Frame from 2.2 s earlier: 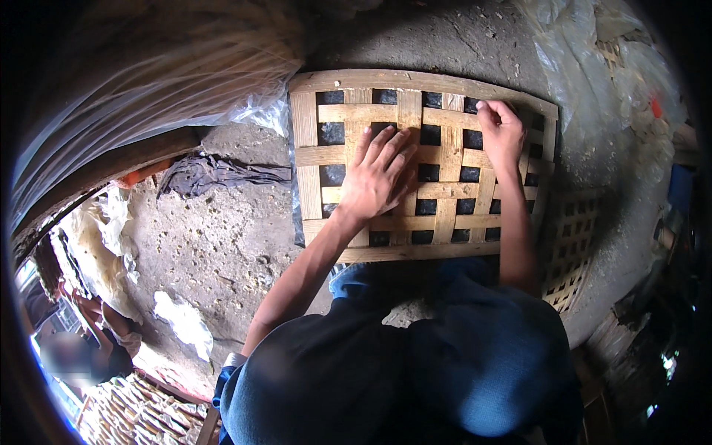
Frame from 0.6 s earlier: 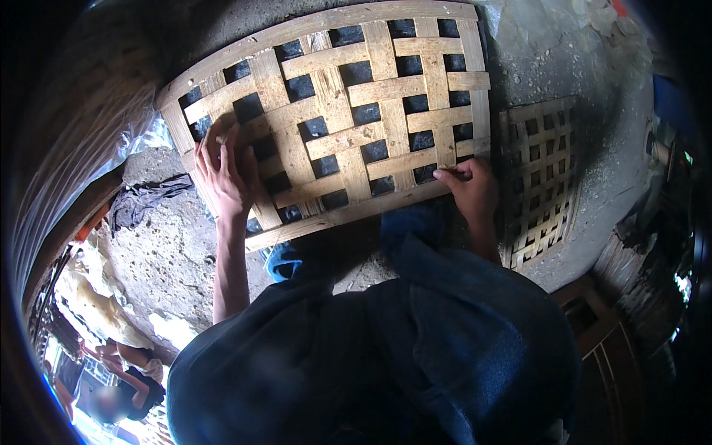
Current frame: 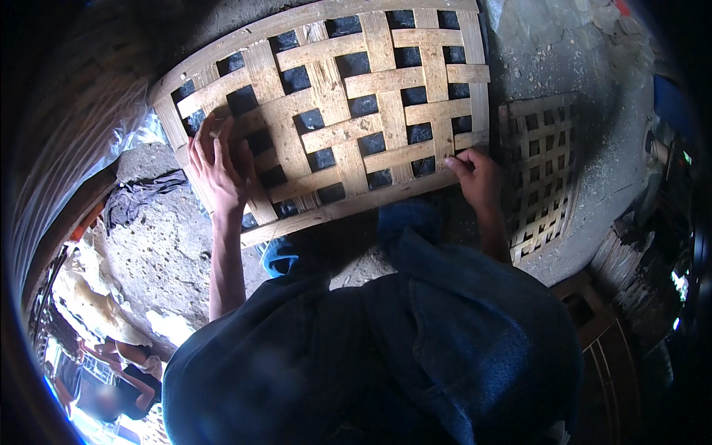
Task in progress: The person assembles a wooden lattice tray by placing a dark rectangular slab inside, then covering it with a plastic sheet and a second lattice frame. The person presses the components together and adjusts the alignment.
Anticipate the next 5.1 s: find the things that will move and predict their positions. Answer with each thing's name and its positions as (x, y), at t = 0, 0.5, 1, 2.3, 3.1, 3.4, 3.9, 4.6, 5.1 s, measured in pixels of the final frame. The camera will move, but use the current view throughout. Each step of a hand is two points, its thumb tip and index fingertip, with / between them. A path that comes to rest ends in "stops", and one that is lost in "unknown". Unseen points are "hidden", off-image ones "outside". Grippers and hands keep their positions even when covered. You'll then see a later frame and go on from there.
right hand: (446, 160)/(459, 162) (448, 168)/(459, 158) (448, 169)/(458, 162) (541, 98)/(538, 91) (444, 163)/(457, 164) (469, 154)/(472, 157) (518, 124)/(515, 128) (466, 159)/(468, 155) (445, 167)/(454, 163)

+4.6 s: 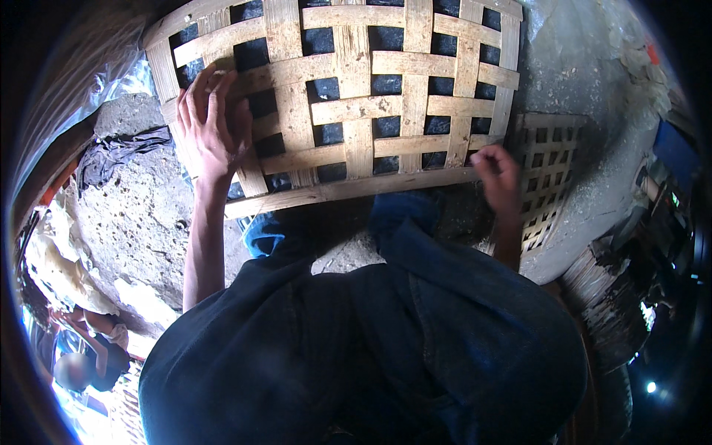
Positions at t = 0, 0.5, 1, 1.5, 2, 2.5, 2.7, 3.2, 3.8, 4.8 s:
right hand: (473, 159)/(476, 155) (451, 162)/(460, 160) (451, 157)/(460, 155) (504, 151)/(502, 149) (450, 163)/(469, 160) (450, 163)/(459, 161) (451, 162)/(457, 161) (452, 161)/(459, 162) (504, 116)/(509, 114) (447, 165)/(464, 163)

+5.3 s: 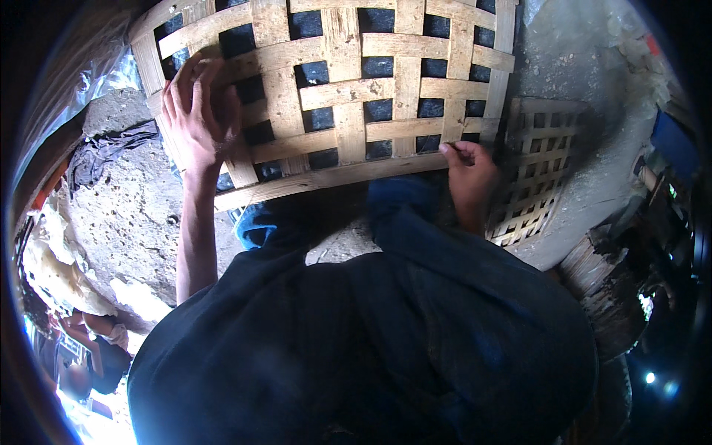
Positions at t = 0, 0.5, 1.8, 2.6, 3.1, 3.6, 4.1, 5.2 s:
left hand: (226, 89)/(216, 58) (225, 88)/(215, 58) (228, 87)/(218, 58) (231, 89)/(220, 58) (335, 121)/(339, 72) (272, 93)/(248, 45) (166, 98)/(142, 77) (167, 106)/(153, 105)
right hand: (443, 147)/(456, 148) (439, 146)/(450, 147) (478, 143)/(479, 142) (468, 135)/(475, 130) (367, 97)/(380, 49) (386, 78)/(404, 33) (516, 72)/(540, 66) (531, 33)/(542, 36)

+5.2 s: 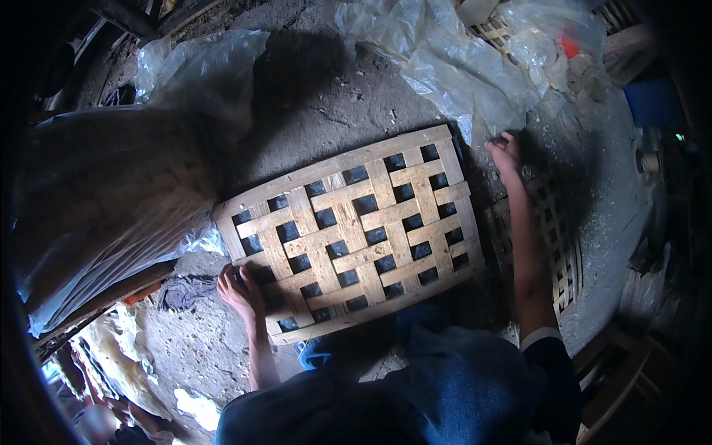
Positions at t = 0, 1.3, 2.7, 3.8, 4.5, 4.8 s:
translucent plastic sheet: (467, 76) (450, 70) (425, 96) (343, 217) (341, 243) (338, 235)
left hand: (241, 268)/(230, 265) (242, 268)/(232, 265) (217, 153)/(189, 127) (212, 252)/(213, 241) (238, 268)/(228, 250) (355, 251)/(348, 213)
right hand: (485, 141)/(495, 135) (470, 132)/(481, 115) (551, 18)/(518, 13) (435, 170)/(442, 150) (422, 214)/(431, 181) (380, 242)/(379, 205)

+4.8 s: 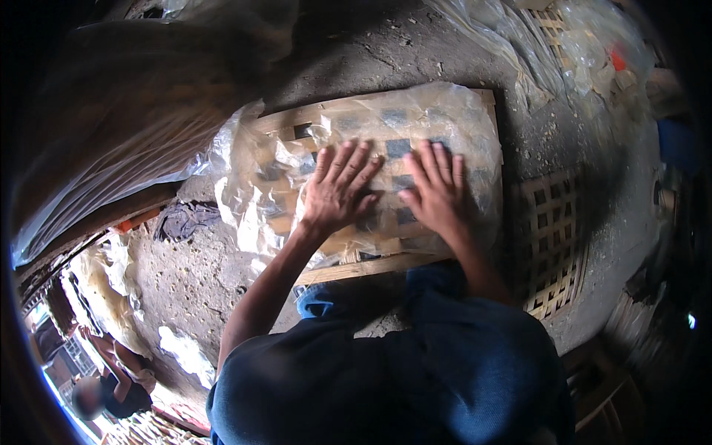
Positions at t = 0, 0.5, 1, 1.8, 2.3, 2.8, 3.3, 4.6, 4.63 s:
translucent plastic sheet: (362, 178) (368, 174) (365, 178) (369, 190) (370, 192) (371, 192) (369, 191) (367, 197) (367, 197)
left hand: (379, 196)/(380, 155) (378, 204)/(371, 158) (376, 204)/(368, 158) (399, 208)/(394, 166) (251, 197)/(228, 171) (314, 193)/(294, 159) (319, 145)/(321, 123) (195, 216)/(191, 218) (202, 206)/(196, 207)
right hand: (405, 193)/(412, 155) (373, 174)/(385, 128) (482, 133)/(505, 104) (398, 188)/(401, 149) (397, 183)/(400, 146) (400, 182)/(400, 145) (398, 182)/(401, 147) stops

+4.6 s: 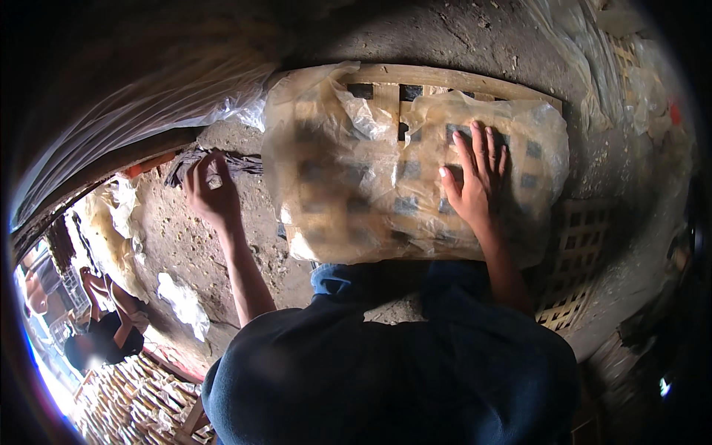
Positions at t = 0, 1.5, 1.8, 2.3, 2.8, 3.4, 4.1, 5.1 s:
translucent plastic sheet: (409, 172) (412, 168) (409, 166) (414, 167) (409, 182) (409, 183) (421, 158) (431, 155)
left hand: (223, 153)/(217, 154) (231, 52)/(246, 60) (218, 176)/(208, 177) (373, 161)/(368, 125) (375, 181)/(376, 149) (375, 180)/(373, 145) (356, 151)/(356, 125) (348, 172)/(333, 132)
right hand: (445, 169)/(458, 133) (447, 165)/(460, 131) (445, 167)/(457, 132) (449, 84)/(461, 92) (434, 88)/(450, 94) (463, 86)/(466, 84) (596, 182)/(601, 182) (460, 173)/(478, 138)

